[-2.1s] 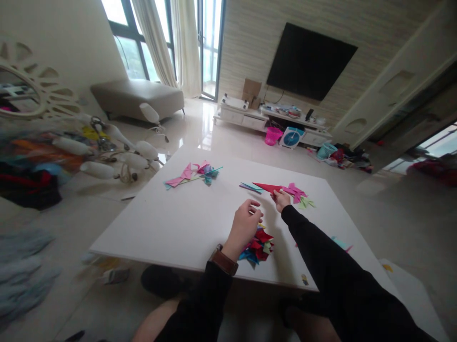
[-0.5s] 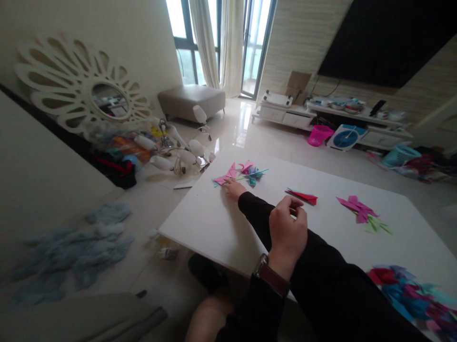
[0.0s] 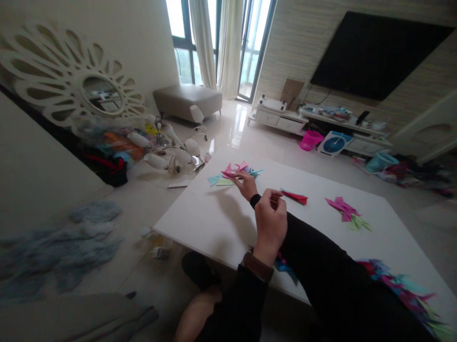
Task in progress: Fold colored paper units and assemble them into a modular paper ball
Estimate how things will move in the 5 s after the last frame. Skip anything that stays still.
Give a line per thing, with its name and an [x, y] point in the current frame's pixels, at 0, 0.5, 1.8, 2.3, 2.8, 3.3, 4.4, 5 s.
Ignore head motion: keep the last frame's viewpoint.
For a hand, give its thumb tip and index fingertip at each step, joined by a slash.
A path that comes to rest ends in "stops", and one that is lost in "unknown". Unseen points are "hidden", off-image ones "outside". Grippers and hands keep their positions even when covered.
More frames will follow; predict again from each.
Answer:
pink paper airplane: [231, 175] [333, 233] [373, 243] [360, 238] [372, 242] [371, 240] [367, 239] [375, 246]
left hand: [281, 201]/[284, 198] [337, 255]/[320, 226] [376, 265]/[355, 248] [361, 246]/[349, 241] [375, 267]/[355, 247] [376, 262]/[362, 250] [364, 252]/[355, 244] [372, 263]/[352, 247]
right hand: [233, 180]/[231, 179] [348, 237]/[355, 240] [374, 253]/[376, 255] [373, 251]/[372, 251] [373, 250]/[373, 252] [373, 252]/[369, 251] [367, 253]/[369, 255] [372, 250]/[366, 250]

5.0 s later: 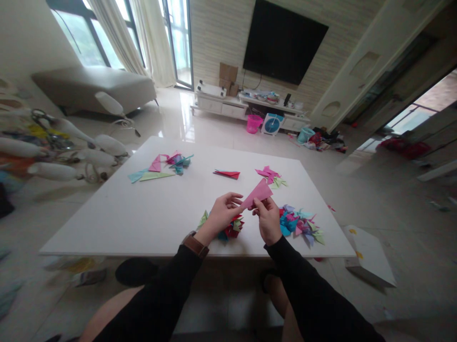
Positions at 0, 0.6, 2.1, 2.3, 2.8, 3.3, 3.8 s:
left hand: [250, 206]/[244, 200] [241, 202]/[237, 199] [241, 204]/[240, 203] [241, 204]/[240, 203] [244, 202]/[241, 203] [238, 195]/[234, 194] [233, 191]/[228, 189]
right hand: [254, 198]/[255, 199] [261, 195]/[264, 195] [258, 197]/[260, 196] [257, 197]/[259, 197] [257, 197]/[260, 197] [262, 195]/[265, 198] [262, 196]/[266, 200]

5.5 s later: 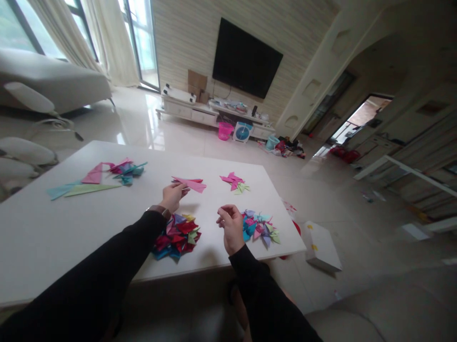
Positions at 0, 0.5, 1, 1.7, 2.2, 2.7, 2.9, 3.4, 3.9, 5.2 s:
pink paper airplane: [192, 185] [183, 181] [190, 183] [190, 183] [190, 183] [190, 183] [190, 183] [190, 183] [190, 183] hidden
light blue paper airplane: [135, 168] [135, 168] [135, 168] [135, 171] [184, 165] [223, 205] [217, 205] [221, 206] [216, 205] [185, 183]
left hand: [187, 185]/[185, 185] [177, 179]/[174, 180] [182, 176]/[181, 179] [143, 179]/[140, 176] [177, 177]/[178, 174] [209, 208]/[212, 212] [207, 210]/[210, 203] [206, 217]/[202, 223] [193, 210]/[194, 218] [178, 176]/[169, 176]
right hand: [219, 210]/[222, 210] [219, 210]/[223, 210] [210, 210]/[215, 210] [201, 215]/[206, 213] [211, 211]/[214, 211] [222, 205]/[222, 206] [220, 205]/[221, 205] [228, 205]/[231, 205] [220, 206]/[224, 209] [210, 215]/[213, 213]

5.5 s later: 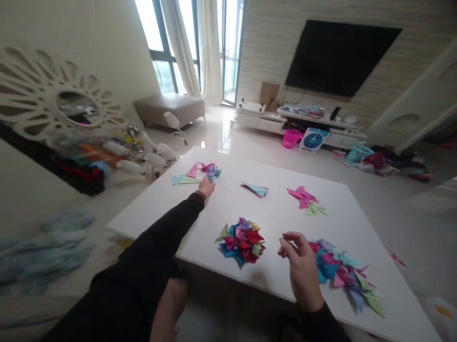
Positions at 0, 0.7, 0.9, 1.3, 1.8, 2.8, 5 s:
light green paper airplane: [188, 181] [199, 178] [213, 184] [268, 230] [256, 215] [257, 223] [257, 188]
right hand: [282, 238]/[284, 237] [266, 235]/[269, 236] [271, 233]/[273, 234] [282, 231]/[274, 234] [265, 227]/[264, 229] [264, 230]/[264, 233] [270, 235]/[270, 233]

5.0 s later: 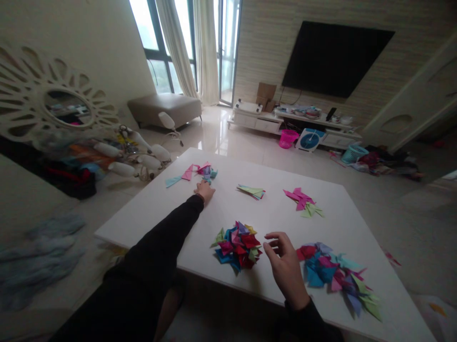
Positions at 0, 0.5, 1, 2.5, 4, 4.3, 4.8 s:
teal folded paper unit: [207, 180] [207, 180] [208, 183] [226, 228] stops
lavender paper crane: [206, 171] [206, 171] [206, 171] [206, 171] [284, 227] [340, 244] [353, 268]
right hand: [265, 242]/[266, 240] [266, 242]/[265, 241] [268, 244]/[267, 243] [256, 243]/[255, 247] [297, 233]/[294, 234] [349, 249]/[347, 248] [368, 272]/[367, 269]

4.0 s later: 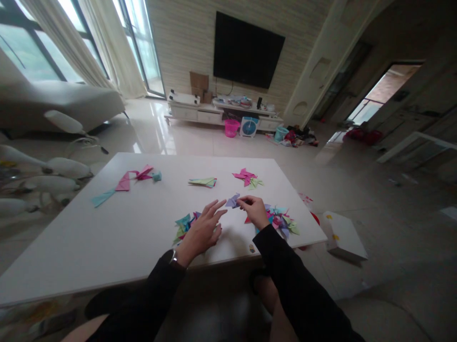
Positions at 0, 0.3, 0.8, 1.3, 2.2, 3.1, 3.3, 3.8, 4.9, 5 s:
lavender paper crane: [233, 201] [270, 198] [281, 211] [275, 209] [265, 207] [265, 207] [265, 207] [265, 207] hidden hidden
light blue paper crane: [157, 177] [157, 177] [157, 177] [157, 177] hidden [230, 220] [225, 213] [219, 213] [253, 216] [251, 220]
left hand: [218, 225]/[231, 211] [213, 221]/[222, 210] [210, 219]/[216, 211] [203, 216]/[206, 200] unknown
right hand: [238, 200]/[237, 202] [274, 199]/[273, 199] [287, 209]/[287, 208] [255, 201]/[254, 199] [213, 226]/[209, 226] [233, 212]/[233, 216] [228, 209]/[228, 213] [219, 216]/[220, 213] [261, 217]/[259, 217] [260, 219]/[257, 220]

